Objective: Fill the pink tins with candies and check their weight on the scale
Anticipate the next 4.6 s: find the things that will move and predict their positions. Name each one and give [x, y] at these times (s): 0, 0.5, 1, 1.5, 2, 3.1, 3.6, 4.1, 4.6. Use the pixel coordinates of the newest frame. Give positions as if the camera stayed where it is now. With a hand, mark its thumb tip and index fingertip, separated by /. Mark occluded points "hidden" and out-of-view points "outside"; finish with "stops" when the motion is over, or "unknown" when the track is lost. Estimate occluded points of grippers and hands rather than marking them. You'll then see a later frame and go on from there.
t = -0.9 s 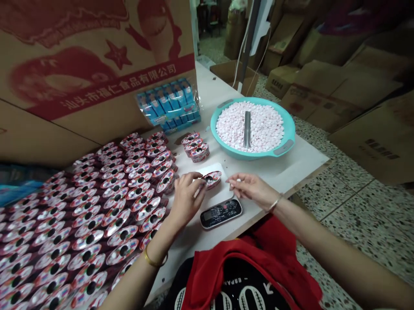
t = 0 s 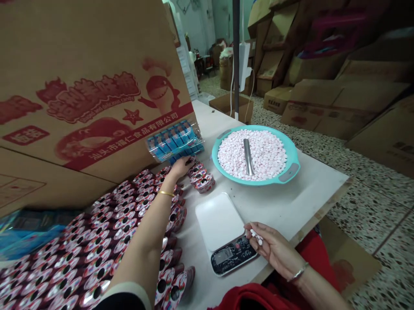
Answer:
pink oval tin: [177, 215] [177, 214] [221, 212] [218, 215] [218, 215] [218, 215] [211, 184] [210, 184] [207, 185]
handful of pale candies: [257, 237] [260, 237] [271, 247] [254, 227] hidden [268, 222] [258, 225] [257, 226] [265, 233]
left hand: [194, 161]/[194, 157] [180, 223]/[176, 222] [221, 220]/[220, 219] [177, 230]/[175, 227] [180, 235]/[180, 234] [195, 228]/[193, 222] [210, 190]/[210, 180] [207, 190]/[209, 175] [181, 204]/[176, 201]
right hand: [250, 221]/[246, 225] [253, 228]/[253, 225] [265, 248]/[262, 242] [243, 233]/[243, 227] [217, 213]/[217, 216] [256, 211]/[257, 213] [247, 210]/[246, 215] [247, 212]/[245, 217] [254, 220]/[252, 222]

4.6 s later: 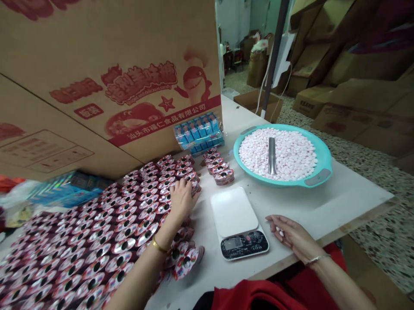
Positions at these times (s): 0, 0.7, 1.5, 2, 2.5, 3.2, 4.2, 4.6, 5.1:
pink oval tin: [192, 187] [236, 208] [231, 212] [234, 206] [236, 208] [234, 205] stops
handful of pale candies: [279, 231] [283, 237] [264, 234] [252, 232] [259, 236] [270, 241] [268, 246] [265, 229] [296, 236]
left hand: [198, 190]/[194, 186] [238, 215]/[235, 198] [207, 218]/[207, 214] [235, 215]/[233, 201] [231, 220]/[237, 215] [249, 236]/[247, 216] [267, 258]/[270, 260] [236, 205]/[238, 205] [211, 198]/[213, 198]
right hand: [270, 216]/[266, 219] [277, 230]/[276, 226] [239, 207]/[240, 205] [249, 214]/[246, 221] unknown

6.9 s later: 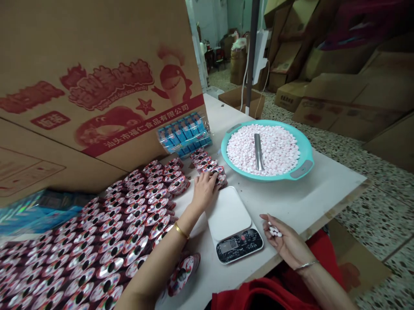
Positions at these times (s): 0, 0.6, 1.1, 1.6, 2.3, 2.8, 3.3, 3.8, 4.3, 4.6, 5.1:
pink oval tin: [218, 179] [217, 193] stops
pink oval tin: [179, 185] [183, 190] [210, 227] stops
handful of pale candies: [275, 231] [249, 208] [249, 226] [261, 245] hidden hidden hidden hidden hidden hidden hidden
left hand: [219, 184]/[217, 174] [185, 192]/[184, 192] [213, 238]/[209, 225] [195, 276]/[196, 262] [182, 290]/[184, 273] [180, 283]/[181, 269] [183, 271]/[185, 261] [186, 270]/[187, 259] [182, 267]/[183, 257] [183, 266]/[184, 256] [189, 257]/[191, 248]
right hand: [267, 215]/[262, 215] [238, 199]/[243, 207] [240, 216]/[239, 215] [253, 236]/[249, 234] [208, 232]/[205, 231] [206, 223]/[203, 225] [226, 229]/[226, 231] [204, 227]/[197, 223] [226, 227]/[232, 219] [213, 223]/[223, 218] [213, 206]/[212, 203]

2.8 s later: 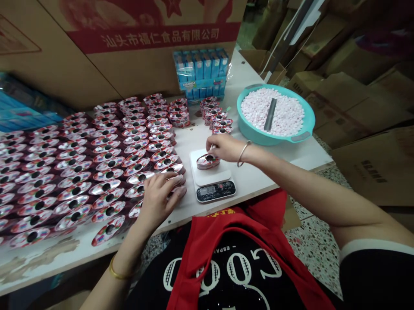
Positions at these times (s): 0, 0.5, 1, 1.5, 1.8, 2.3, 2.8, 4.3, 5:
pink oval tin: hidden hidden hidden hidden hidden hidden hidden [182, 122] [213, 160]
left hand: [181, 187]/[182, 180] [186, 181]/[187, 176] [188, 180]/[189, 175] [185, 178]/[185, 173] [186, 177]/[186, 173] [192, 172]/[194, 168] [215, 164]/[214, 150] [183, 119]/[181, 118] [209, 159]/[204, 148]
right hand: [212, 152]/[209, 153] [229, 159]/[229, 160] [209, 155]/[202, 152] [233, 154]/[237, 151] [223, 149]/[232, 148] [227, 135]/[224, 135] [279, 121]/[279, 120] [264, 141]/[262, 140] [243, 170]/[239, 169]

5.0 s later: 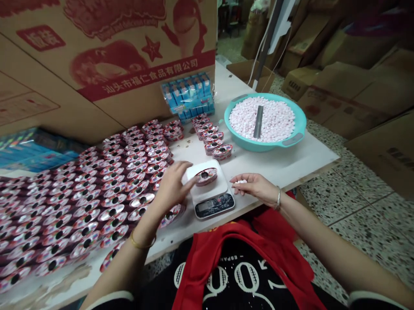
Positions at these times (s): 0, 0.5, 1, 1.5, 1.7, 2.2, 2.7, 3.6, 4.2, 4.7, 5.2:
pink oval tin: [205, 177] [203, 178] [203, 178] [203, 178] [203, 178] [207, 174] [186, 136] stops
pink oval tin: hidden hidden hidden hidden hidden hidden hidden [168, 136] [206, 175] stops
handful of pale candies: hidden hidden hidden hidden hidden hidden hidden hidden hidden [281, 122] [213, 166]
left hand: [199, 177]/[194, 166] [168, 192]/[168, 189] [169, 195]/[171, 192] [173, 193]/[175, 190] [183, 190]/[185, 185] [201, 176]/[202, 177] [188, 138]/[185, 133] [176, 140]/[172, 139] [198, 176]/[194, 162] [178, 183]/[178, 178] [178, 191]/[180, 186]
right hand: [232, 185]/[231, 182] [204, 170]/[202, 172] [204, 174]/[201, 176] [236, 167]/[236, 164] [240, 175]/[243, 174] [234, 177]/[237, 183] [236, 175]/[236, 180] [247, 158]/[247, 166] [263, 137]/[269, 127] [277, 113]/[277, 113] [207, 169]/[206, 172]

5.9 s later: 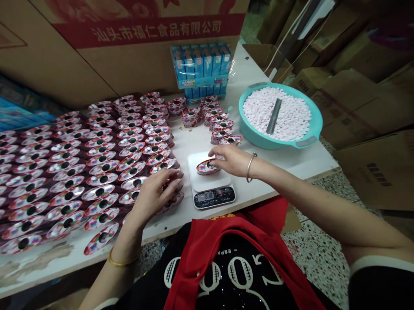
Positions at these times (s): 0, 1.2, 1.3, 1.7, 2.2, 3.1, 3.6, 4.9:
pink oval tin: [208, 167] [208, 167] [207, 167] [200, 139] [197, 124] stops
pink oval tin: [177, 106] [177, 106] [177, 106] [177, 106] [173, 99] [212, 165] stops
handful of pale candies: [216, 158] [221, 161] [220, 157] [255, 169] [255, 179] [252, 180] [222, 159] [251, 169]
left hand: [179, 181]/[181, 175] [208, 177]/[207, 161] [207, 178]/[205, 163] [200, 143]/[201, 133] [178, 105]/[176, 94] [209, 173]/[209, 155] [163, 176]/[163, 171] [187, 179]/[188, 171]
right hand: [211, 162]/[208, 159] [214, 160]/[215, 164] [210, 161]/[209, 159] [250, 154]/[244, 162] [251, 170]/[249, 171] [244, 176]/[243, 180] [216, 161]/[217, 163] [242, 160]/[239, 161]

